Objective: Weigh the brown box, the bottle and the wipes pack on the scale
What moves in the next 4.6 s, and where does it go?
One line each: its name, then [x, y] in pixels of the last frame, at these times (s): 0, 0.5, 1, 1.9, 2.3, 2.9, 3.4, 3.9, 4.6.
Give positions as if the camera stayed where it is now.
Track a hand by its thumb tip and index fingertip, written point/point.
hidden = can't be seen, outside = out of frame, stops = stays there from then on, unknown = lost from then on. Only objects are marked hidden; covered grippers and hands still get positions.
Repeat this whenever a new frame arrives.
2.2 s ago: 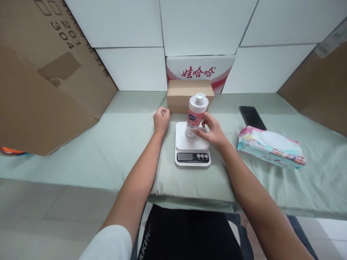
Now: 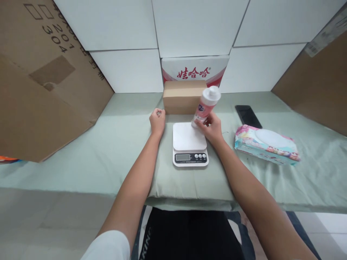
white bottle with pink label: [205, 108] [226, 104] stops
colorful wipes pack with white lid: [266, 144] [266, 144] [266, 144] [265, 145] [197, 127] [190, 131] stops
left hand: [163, 111]/[162, 116] [163, 111]/[163, 116] [163, 111]/[163, 115] [245, 154]/[250, 121] [183, 141]/[179, 114] [181, 144]/[177, 120] [177, 146]/[176, 117] [168, 142]/[169, 113] [172, 145]/[170, 114]
right hand: [194, 120]/[199, 116] [215, 114]/[221, 110] [219, 115]/[250, 92] [268, 157]/[285, 135] [205, 138]/[212, 111] [198, 140]/[204, 120] [207, 135]/[210, 117] [254, 116]/[237, 119] [252, 114]/[235, 120]

